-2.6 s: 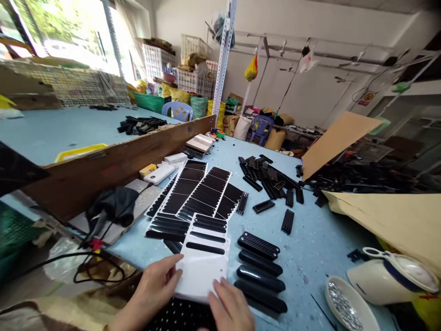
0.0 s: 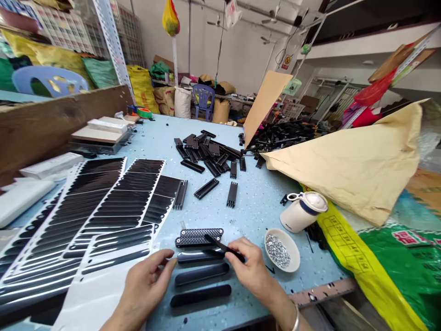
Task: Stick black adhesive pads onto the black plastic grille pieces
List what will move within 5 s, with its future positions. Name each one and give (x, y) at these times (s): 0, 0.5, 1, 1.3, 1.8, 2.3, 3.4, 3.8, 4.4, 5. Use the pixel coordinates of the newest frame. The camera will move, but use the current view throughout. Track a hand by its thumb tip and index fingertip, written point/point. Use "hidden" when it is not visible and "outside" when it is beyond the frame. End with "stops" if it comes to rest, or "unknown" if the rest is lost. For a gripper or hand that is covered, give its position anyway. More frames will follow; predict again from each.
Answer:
black adhesive pad: (225, 247) (220, 239) (214, 246) (209, 243) (199, 248) (196, 248) (194, 247) (194, 245) (195, 242) (195, 241)
black plastic grille piece: (196, 242) (196, 242) (199, 249) (198, 248) (199, 250) (197, 251) (195, 250) (195, 249) (196, 245) (196, 244)
left hand: (176, 260)/(176, 257) (172, 251)/(173, 242) (176, 253)/(180, 245) (176, 253)/(182, 246) (175, 254)/(181, 249) (175, 253)/(181, 249) (176, 253)/(181, 246) (177, 252)/(185, 248) stops
right hand: (229, 254)/(225, 254) (224, 244)/(221, 246) (222, 248)/(217, 246) (218, 245)/(213, 243) (210, 248)/(205, 246) (207, 249)/(203, 249) (207, 249)/(203, 251) (206, 250)/(203, 253) (206, 249)/(203, 246) (207, 248)/(204, 245)

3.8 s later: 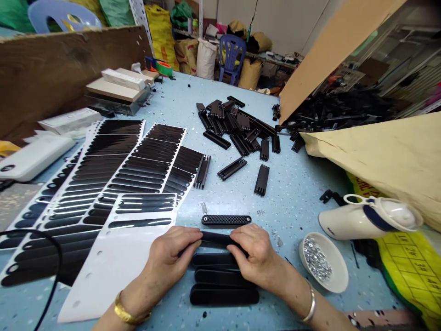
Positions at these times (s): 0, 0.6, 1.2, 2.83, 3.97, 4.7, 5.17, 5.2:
white backing sheet with black pads: (124, 252) (124, 252) (124, 252) (124, 252) (119, 327) outside (109, 270) (114, 263)
black adhesive pad: (140, 222) (140, 222) (140, 222) (140, 222) (132, 284) (110, 314) (230, 237) (227, 244)
left hand: (197, 240)/(206, 237) (197, 239)/(206, 236) (198, 238)/(206, 236) (203, 238)/(202, 248) unknown
right hand: (231, 243)/(227, 245) (231, 242)/(228, 238) (231, 241)/(228, 236) (225, 234)/(228, 233) outside outside (210, 285)/(213, 264) (210, 291)/(212, 270)

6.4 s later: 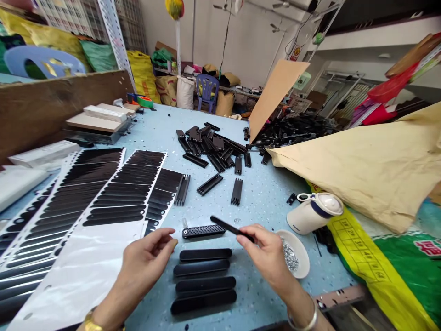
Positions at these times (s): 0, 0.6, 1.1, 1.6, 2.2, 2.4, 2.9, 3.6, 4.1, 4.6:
black adhesive pad: (232, 229) (206, 231) (204, 231) (204, 232) (203, 232) (203, 232) (203, 233) (204, 231) (207, 231) (209, 230)
left hand: (179, 240)/(177, 233) (183, 235)/(186, 231) (183, 235)/(186, 233) (183, 236)/(186, 234) (184, 236)/(186, 233) (185, 234)/(187, 234) (185, 232)/(186, 234) (185, 231)/(185, 235) (192, 240)/(199, 224) (197, 237)/(203, 233)
right hand: (239, 237)/(236, 235) (214, 230)/(210, 226) (212, 231)/(208, 228) (212, 232)/(209, 230) (212, 231)/(210, 230) (213, 231)/(210, 230) (213, 233)/(209, 228) (217, 228)/(213, 223) (219, 226)/(218, 225) (216, 229)/(217, 226)

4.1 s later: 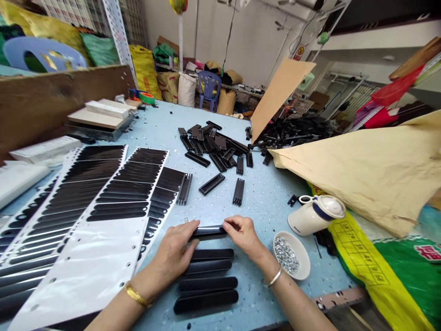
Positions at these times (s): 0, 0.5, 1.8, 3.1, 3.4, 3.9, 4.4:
black adhesive pad: (209, 230) (211, 229) (211, 231) (208, 248) stops
black plastic grille piece: (209, 233) (211, 232) (211, 234) (208, 249) stops
black plastic grille piece: (205, 268) (205, 268) (205, 268) (206, 271) stops
left hand: (194, 239)/(201, 223) (199, 236)/(205, 233) (199, 237)/(207, 234) (197, 254)/(205, 247) (198, 266)/(209, 248) (177, 306)/(190, 242) (167, 311)/(191, 245)
right hand: (221, 226)/(220, 224) (218, 229)/(219, 225) (215, 224)/(220, 233) (219, 245)/(214, 246) (215, 252)/(207, 252) (228, 269)/(232, 240) (223, 313)/(227, 242)

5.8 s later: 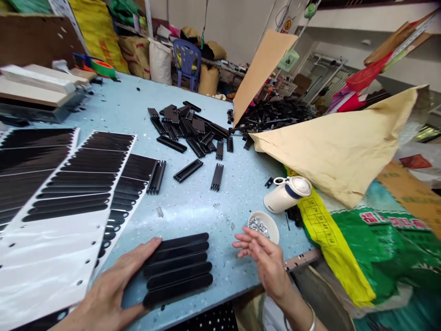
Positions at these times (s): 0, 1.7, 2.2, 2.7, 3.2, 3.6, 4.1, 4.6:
black adhesive pad: (181, 241) (181, 241) (181, 241) (182, 243) (184, 250) hidden hidden hidden
black plastic grille piece: (181, 242) (181, 242) (181, 242) (182, 244) (184, 252) (186, 218) stops
black plastic grille piece: (178, 252) (178, 252) (178, 252) (180, 254) (182, 259) (180, 233) stops
black plastic grille piece: (175, 264) (175, 264) (175, 264) (177, 265) (181, 269) (175, 250) (177, 243) (177, 240)
black plastic grille piece: (179, 275) (179, 275) (179, 275) (180, 277) (179, 282) (176, 264) (178, 255) (177, 253)
black plastic grille piece: (178, 291) (178, 291) (178, 291) (179, 292) (178, 294) (177, 276) (171, 280) (171, 276)
right hand: (252, 243)/(243, 230) (250, 271)/(240, 277) (198, 291)/(205, 234) (207, 299)/(204, 241) (209, 253)/(208, 267) (202, 224)/(206, 253) (197, 247)/(208, 262) (198, 276)/(198, 280)

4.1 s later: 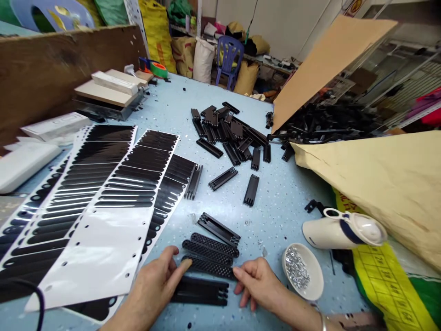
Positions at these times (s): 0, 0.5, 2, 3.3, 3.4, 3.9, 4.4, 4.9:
white backing sheet with black pads: (102, 244) (102, 244) (102, 244) outside outside outside outside outside
black plastic grille piece: (219, 229) (219, 229) (212, 233) (215, 251) stops
black plastic grille piece: (215, 244) (215, 244) (210, 244) (214, 264) stops
black plastic grille piece: (209, 255) (208, 251) (208, 253) (214, 276) stops
black plastic grille piece: (208, 267) (206, 265) (206, 266) (215, 287) stops
black plastic grille piece: (200, 291) (199, 287) (204, 277) (217, 297) stops
left hand: (187, 259)/(181, 257) (184, 259)/(180, 246) (184, 241)/(188, 219) outside outside outside outside outside
right hand: (228, 266)/(237, 283) (227, 298)/(227, 303) (238, 232)/(231, 230) unknown

